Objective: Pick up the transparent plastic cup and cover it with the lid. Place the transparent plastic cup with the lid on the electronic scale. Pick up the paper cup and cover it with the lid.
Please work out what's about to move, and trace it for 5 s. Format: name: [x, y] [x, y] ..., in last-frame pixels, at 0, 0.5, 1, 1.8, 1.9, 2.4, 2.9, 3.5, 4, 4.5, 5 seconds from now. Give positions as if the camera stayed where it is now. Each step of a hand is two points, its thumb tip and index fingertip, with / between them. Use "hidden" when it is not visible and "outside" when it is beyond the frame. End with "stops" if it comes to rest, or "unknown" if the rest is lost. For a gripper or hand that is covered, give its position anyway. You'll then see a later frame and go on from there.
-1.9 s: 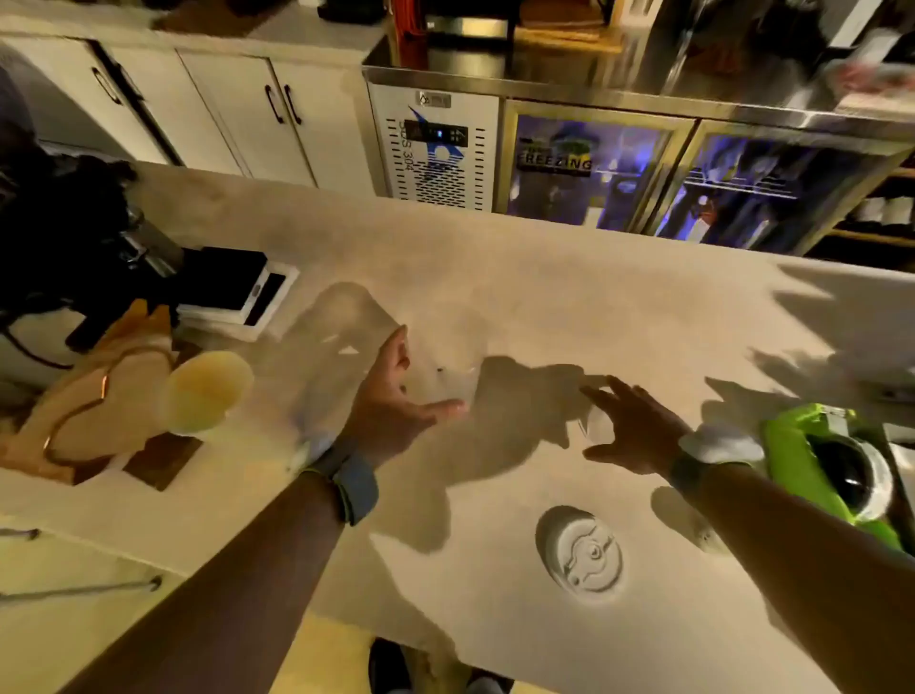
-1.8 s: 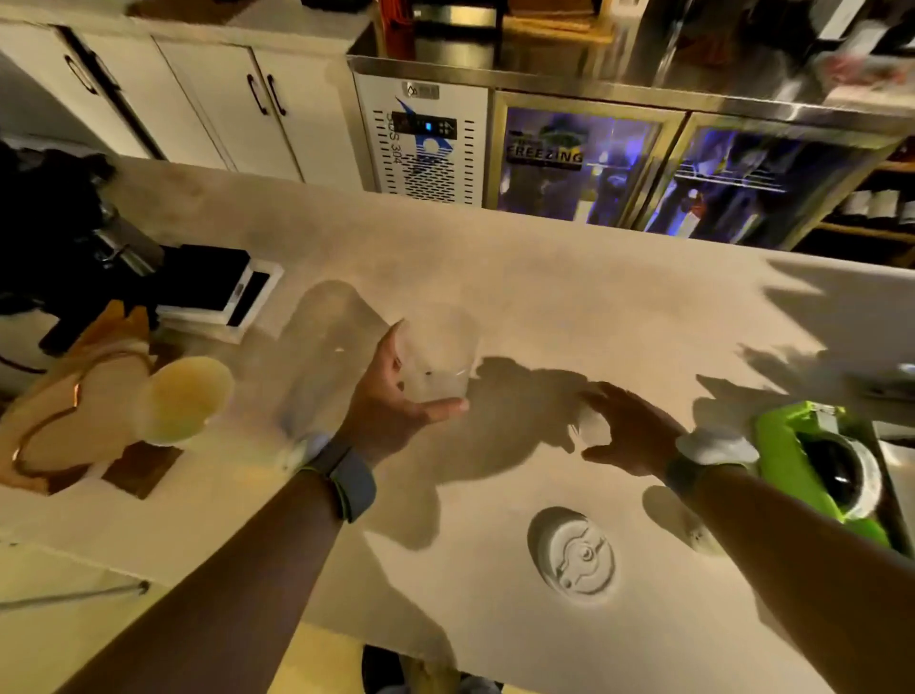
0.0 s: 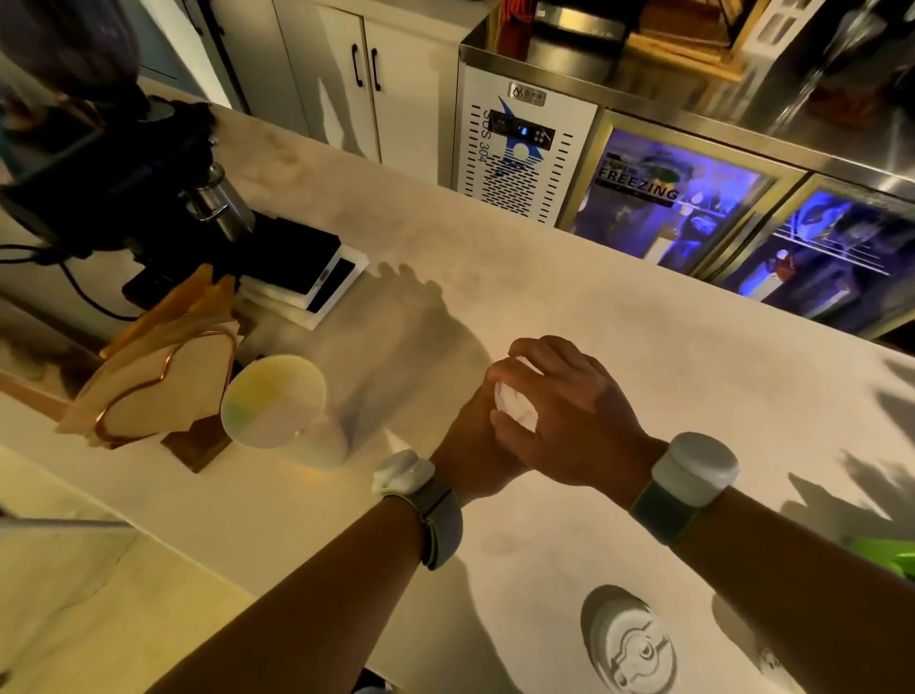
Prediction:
transparent plastic cup: hidden hidden hidden [449, 268] [422, 244] [376, 216] [373, 239] [371, 248] stops
clear plastic lid: [516, 402] [516, 398] [510, 398] [453, 195] [417, 175] [365, 181] [362, 209] stops
pale cup with yellow-green patch: [284, 409] [284, 409] [284, 409] [284, 409] [284, 409] [284, 409] [284, 409] [284, 409] [284, 409] [287, 418] [334, 493]
white cup lid: [633, 647] [633, 647] [633, 647] [633, 647] [633, 647] [633, 647] [633, 647] [633, 647] [633, 647] [614, 639] [361, 504]
left hand: [549, 446]/[535, 390] [551, 449]/[533, 391] [557, 448]/[537, 399] [471, 276]/[453, 209] [428, 257]/[424, 199] [374, 241]/[367, 192] [367, 266]/[367, 217] [275, 231]/[288, 196] [276, 474]/[253, 351] [315, 457]/[290, 390] [363, 533]/[326, 430]
right hand: [494, 410]/[498, 373] [489, 413]/[490, 374] [489, 410]/[500, 375] [431, 309]/[450, 222] [401, 282]/[423, 200] [365, 254]/[382, 200] [362, 276]/[377, 224] [422, 349]/[440, 284] [535, 534]/[555, 463] [578, 675]/[600, 592] [320, 574]/[348, 447]

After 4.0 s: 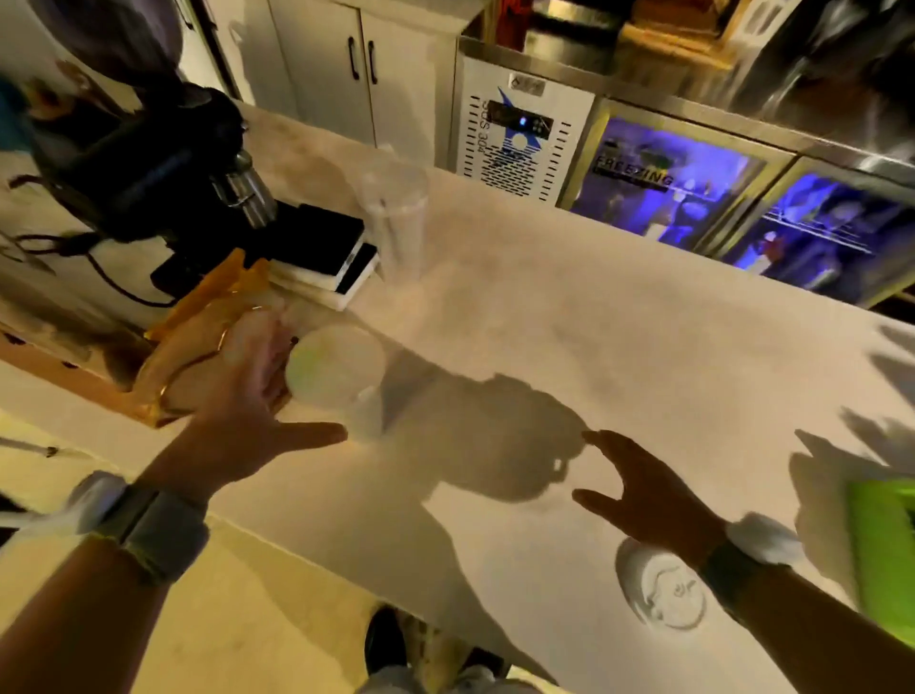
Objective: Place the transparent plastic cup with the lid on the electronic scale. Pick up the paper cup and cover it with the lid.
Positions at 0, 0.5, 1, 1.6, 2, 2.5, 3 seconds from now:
pale cup with yellow-green patch: [340, 376] [343, 383] [396, 448] [385, 399] [379, 370] [371, 338] [358, 283]
white cup lid: [668, 590] [645, 582] [432, 450] [370, 439] [372, 442] [374, 294] [358, 247]
left hand: [343, 430]/[311, 319] [374, 416]/[345, 356] [430, 479]/[387, 389] [414, 470]/[396, 421] [409, 481]/[393, 420] [399, 335]/[359, 273] [387, 266]/[350, 213]
right hand: [573, 486]/[585, 422] [618, 612]/[632, 538] [408, 506]/[423, 394] [335, 460]/[340, 416] [324, 462]/[327, 410] [367, 354]/[380, 288] [356, 301]/[372, 244]

